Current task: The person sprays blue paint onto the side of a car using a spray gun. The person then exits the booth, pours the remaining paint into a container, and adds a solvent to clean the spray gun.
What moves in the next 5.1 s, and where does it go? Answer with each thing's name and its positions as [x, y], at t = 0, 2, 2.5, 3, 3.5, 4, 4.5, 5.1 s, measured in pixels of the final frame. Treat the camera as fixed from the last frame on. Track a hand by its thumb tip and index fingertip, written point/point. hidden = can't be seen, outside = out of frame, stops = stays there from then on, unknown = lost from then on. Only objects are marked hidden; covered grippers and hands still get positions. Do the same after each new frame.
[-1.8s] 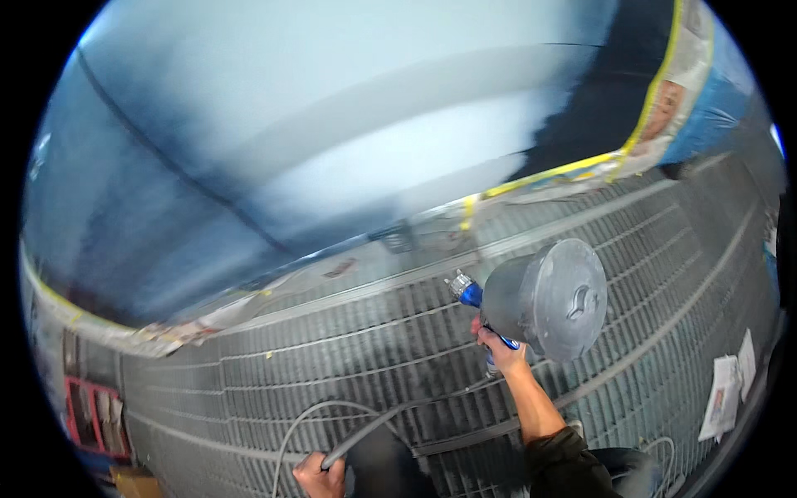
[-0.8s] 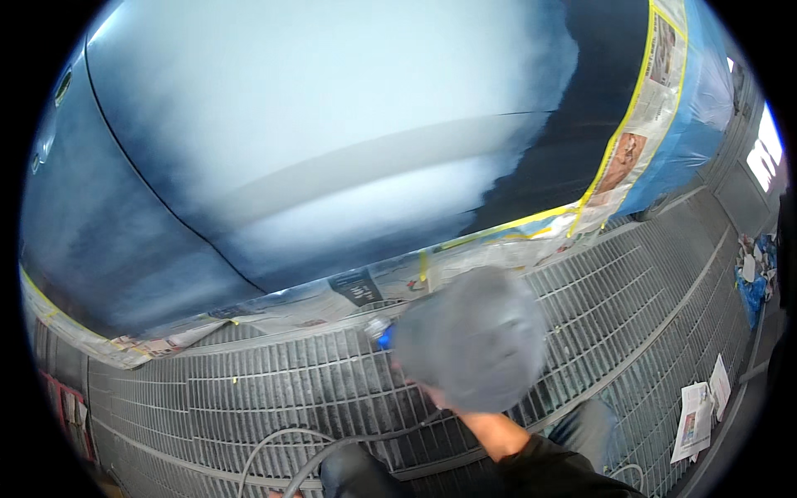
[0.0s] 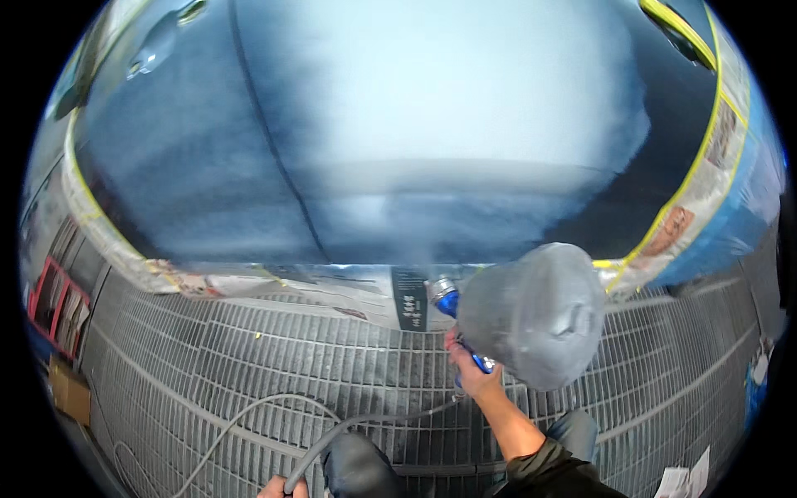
blue spray gun with grey cup: [492, 317] [718, 287] [635, 293] [532, 283] [775, 186] [456, 168] outside hidden
grey air hose: [349, 423] [452, 414] [365, 420] [273, 453] [365, 466] [156, 440] [188, 428] [297, 443]
left hand: [295, 484]/[293, 490] outside outside unknown
right hand: [454, 346]/[454, 335] [678, 306]/[678, 287] [578, 319]/[577, 298] [515, 343]/[506, 316] [747, 225]/[737, 208] [346, 282]/[336, 253] outside unknown

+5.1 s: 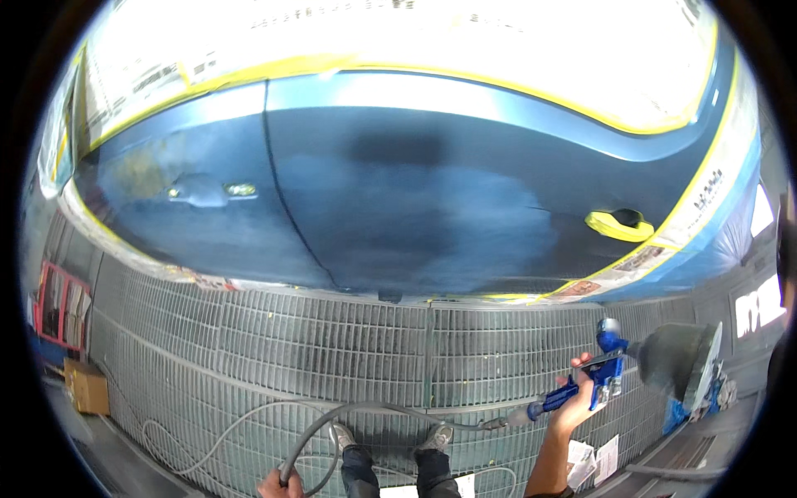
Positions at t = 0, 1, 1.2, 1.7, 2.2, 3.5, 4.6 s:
blue spray gun with grey cup: [629, 361] outside outside outside [99, 465] hidden hidden
grey air hose: [355, 406] [261, 418] [261, 418] [261, 418] [261, 418] [261, 418] [127, 425]
left hand: [291, 473]/[286, 484] outside outside outside outside [66, 390]/[68, 382] [118, 414]/[124, 414]
right hand: [581, 375]/[595, 354] outside outside unknown

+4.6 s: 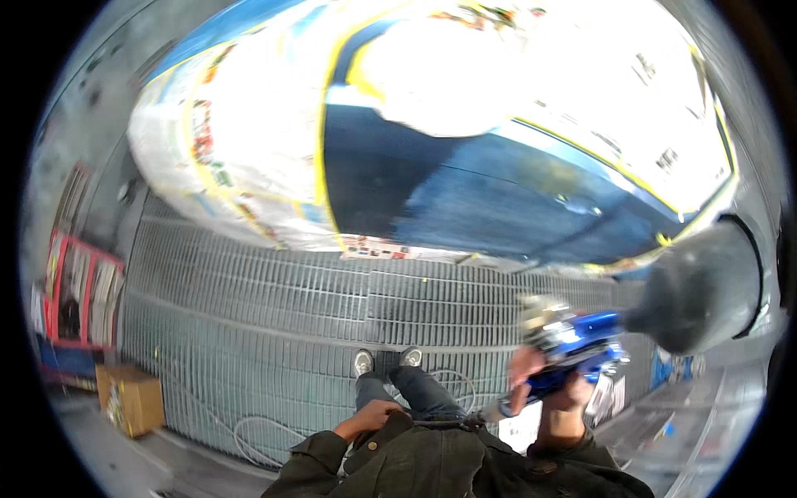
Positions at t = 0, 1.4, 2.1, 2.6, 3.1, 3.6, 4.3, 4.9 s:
blue spray gun with grey cup: [623, 326] [477, 324] [478, 328] [472, 324] [470, 320] [451, 299] [452, 295] [523, 296]
grey air hose: [430, 422] [290, 349] [343, 367] [347, 349] [370, 357] [374, 346] [406, 331] [443, 319]
left hand: [402, 421]/[400, 418] [224, 335]/[225, 340] [296, 364]/[301, 373] [291, 324]/[292, 338] [338, 338]/[335, 351] [341, 330]/[336, 344] [377, 324]/[369, 334] [399, 324]/[392, 329]
right hand: [580, 384]/[544, 336] [453, 330]/[450, 321] [459, 337]/[458, 329] [453, 335]/[455, 327] [454, 328]/[454, 321] [433, 305]/[436, 297] [437, 300]/[436, 299] [506, 302]/[508, 298]

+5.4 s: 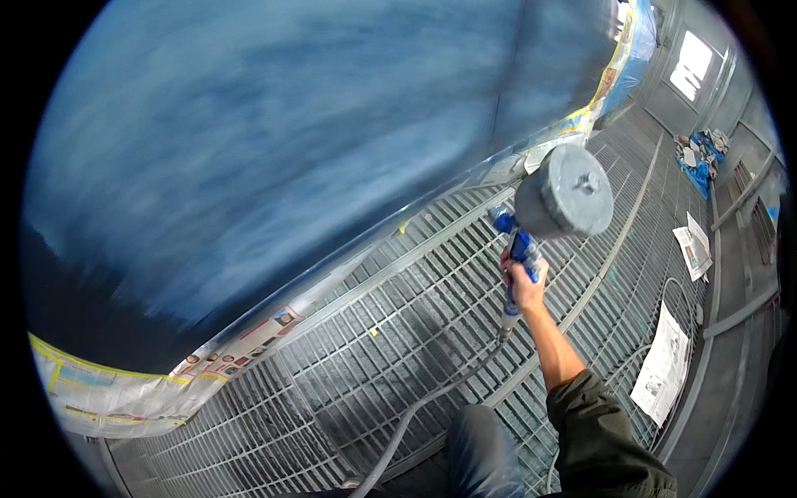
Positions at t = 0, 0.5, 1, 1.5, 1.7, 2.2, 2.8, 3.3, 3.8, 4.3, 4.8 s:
blue spray gun with grey cup: [533, 222] [402, 324] [317, 341] [511, 225] [564, 191] [513, 216] [325, 343] [512, 200] [614, 134] [495, 206] [233, 301]
grey air hose: [408, 417] outside outside [394, 434] [411, 408] [376, 438] [308, 493] [379, 442] [391, 389] [316, 489] outside
right hand: [509, 263]/[506, 257] [383, 366]/[378, 363] [318, 393]/[309, 387] [488, 278]/[484, 270] [541, 235]/[540, 220] [485, 275]/[482, 268] [325, 397]/[312, 386] [484, 264]/[476, 251] [589, 181]/[585, 175] [460, 290]/[452, 278] [262, 402]/[247, 387]

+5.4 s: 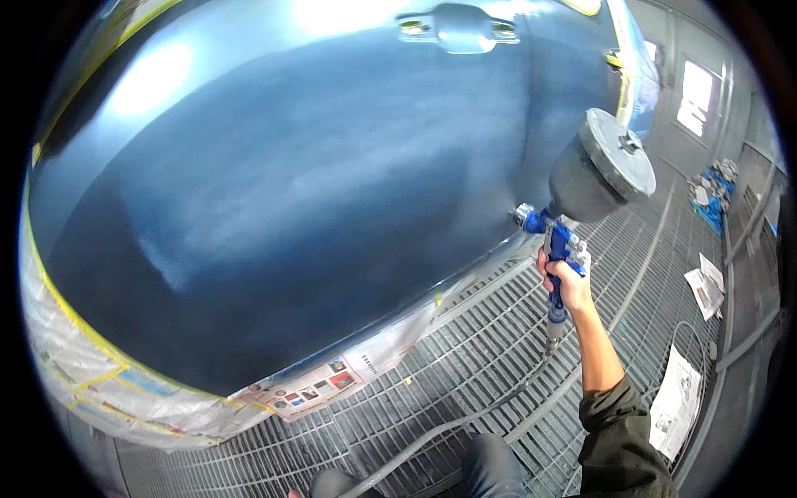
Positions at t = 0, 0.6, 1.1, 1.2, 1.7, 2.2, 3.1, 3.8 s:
blue spray gun with grey cup: [567, 212] [558, 214] [328, 308] [301, 312] [540, 173] [630, 136] [241, 205] [608, 95]
grey air hose: [426, 437] [386, 439] [303, 488] [305, 491] [385, 443] [416, 376] [321, 482] [418, 409]
left hand: [296, 497]/outside [259, 491]/outside outside outside [246, 490]/outside [271, 476]/[271, 496] outside [252, 469]/[254, 491]
right hand: [553, 265]/[544, 261] [537, 269]/[531, 262] [333, 388]/[320, 380] [311, 390]/[299, 383] [532, 239]/[521, 234] [611, 178]/[606, 177] [280, 330]/[259, 319] [599, 153]/[585, 151]

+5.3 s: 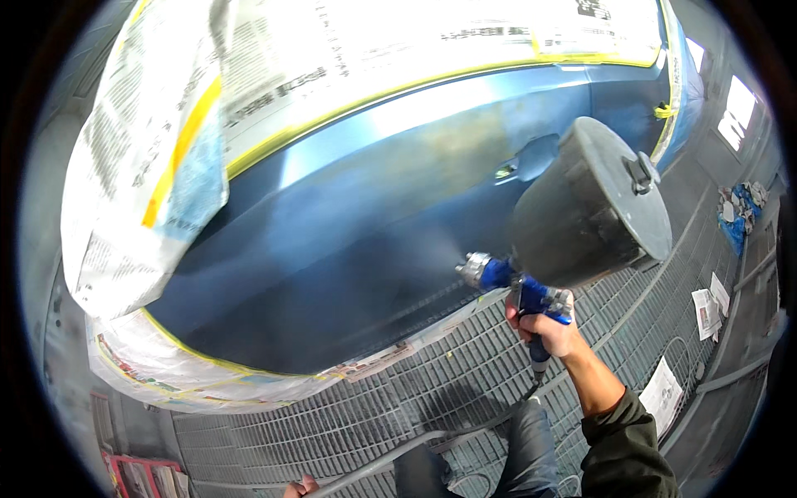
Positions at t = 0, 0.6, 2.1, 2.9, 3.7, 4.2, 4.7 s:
blue spray gun with grey cup: [538, 261] [666, 182] [645, 129] [503, 117] [673, 94] [700, 127] [643, 168]
grey air hose: [417, 441] [516, 368] [495, 393] [359, 431] [577, 297] [633, 268] [619, 339]
left hand: [306, 490]/[309, 490] [383, 461]/[382, 476] [332, 490]/outside outside [500, 400]/[483, 430] [650, 351]/[641, 378] [655, 431]/[643, 443]
right hand: [521, 323]/[514, 313] [652, 221]/[645, 214] [648, 184]/[634, 181] [554, 204]/[505, 147] [682, 129]/[673, 126] [700, 150]/[692, 140] [655, 198]/[646, 188]

